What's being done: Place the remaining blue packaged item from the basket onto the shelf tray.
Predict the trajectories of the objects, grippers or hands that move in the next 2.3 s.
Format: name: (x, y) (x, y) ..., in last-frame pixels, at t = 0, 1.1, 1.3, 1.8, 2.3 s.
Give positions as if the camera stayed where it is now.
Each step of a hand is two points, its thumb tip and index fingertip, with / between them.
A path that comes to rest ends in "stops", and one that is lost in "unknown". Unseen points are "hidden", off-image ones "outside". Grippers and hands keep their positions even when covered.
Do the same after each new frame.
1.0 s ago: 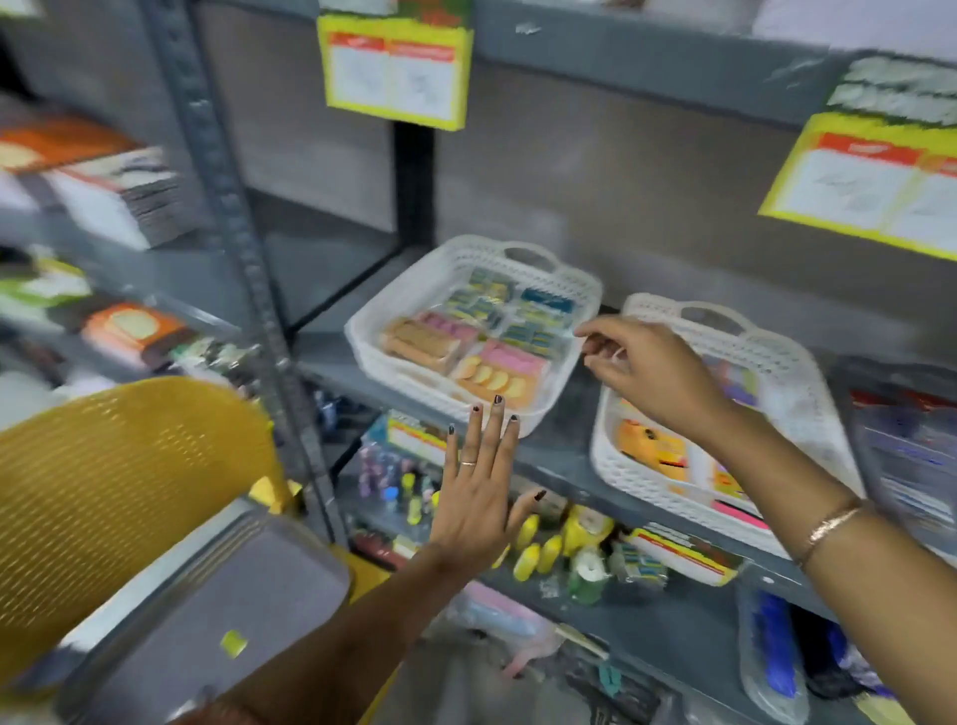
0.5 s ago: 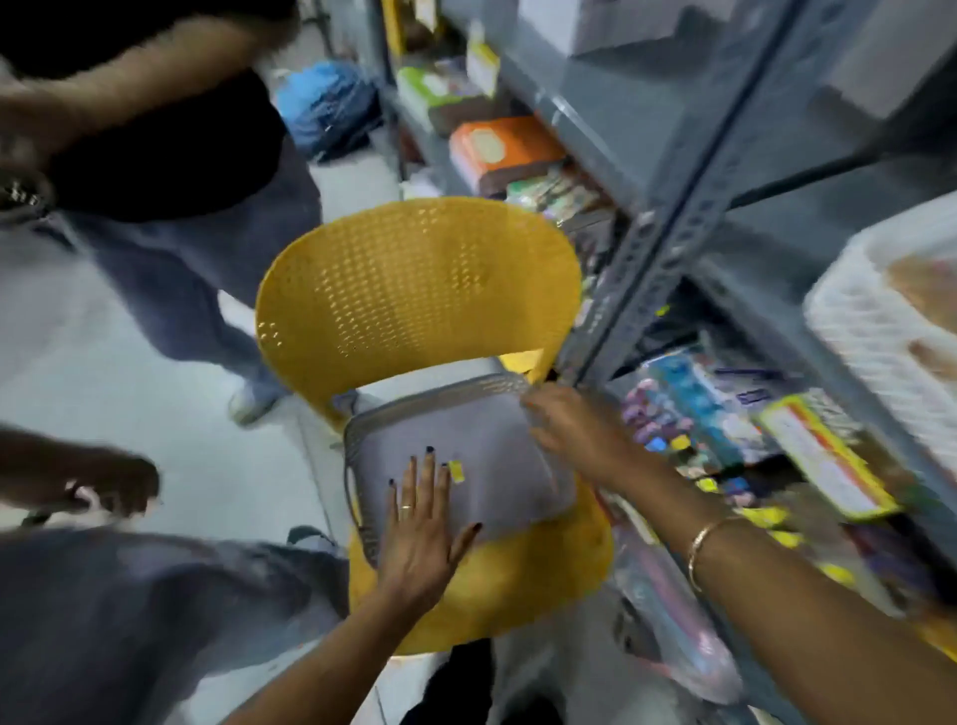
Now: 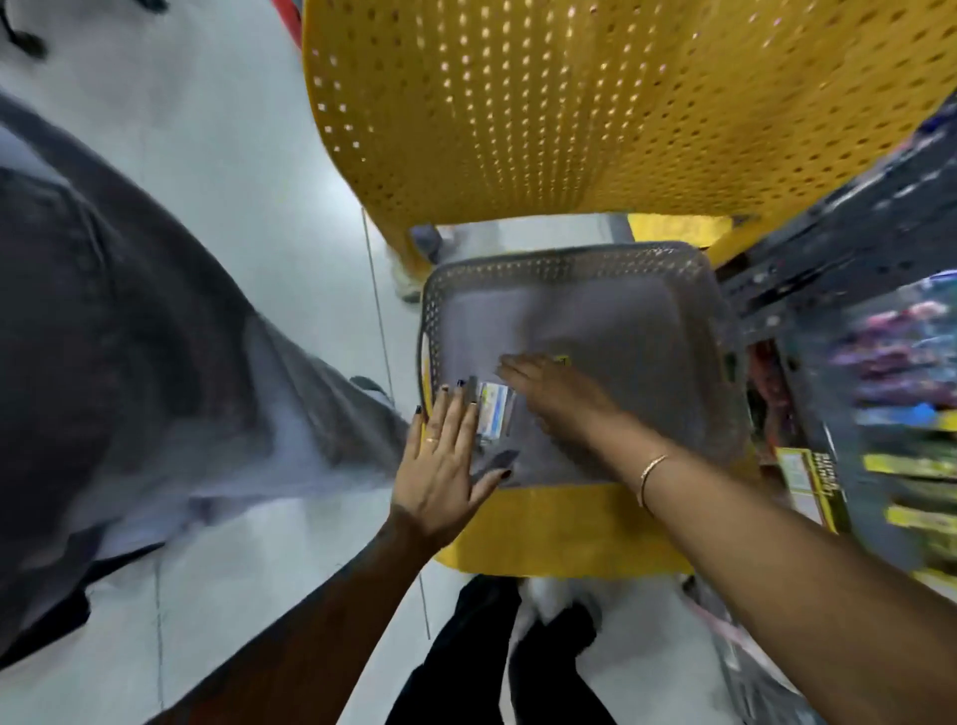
small blue and white packet: (493, 410) outside hidden hidden hidden
left hand: (505, 455)/(467, 407) (770, 410)/(712, 320) unknown
right hand: (539, 400)/(498, 359) outside unknown

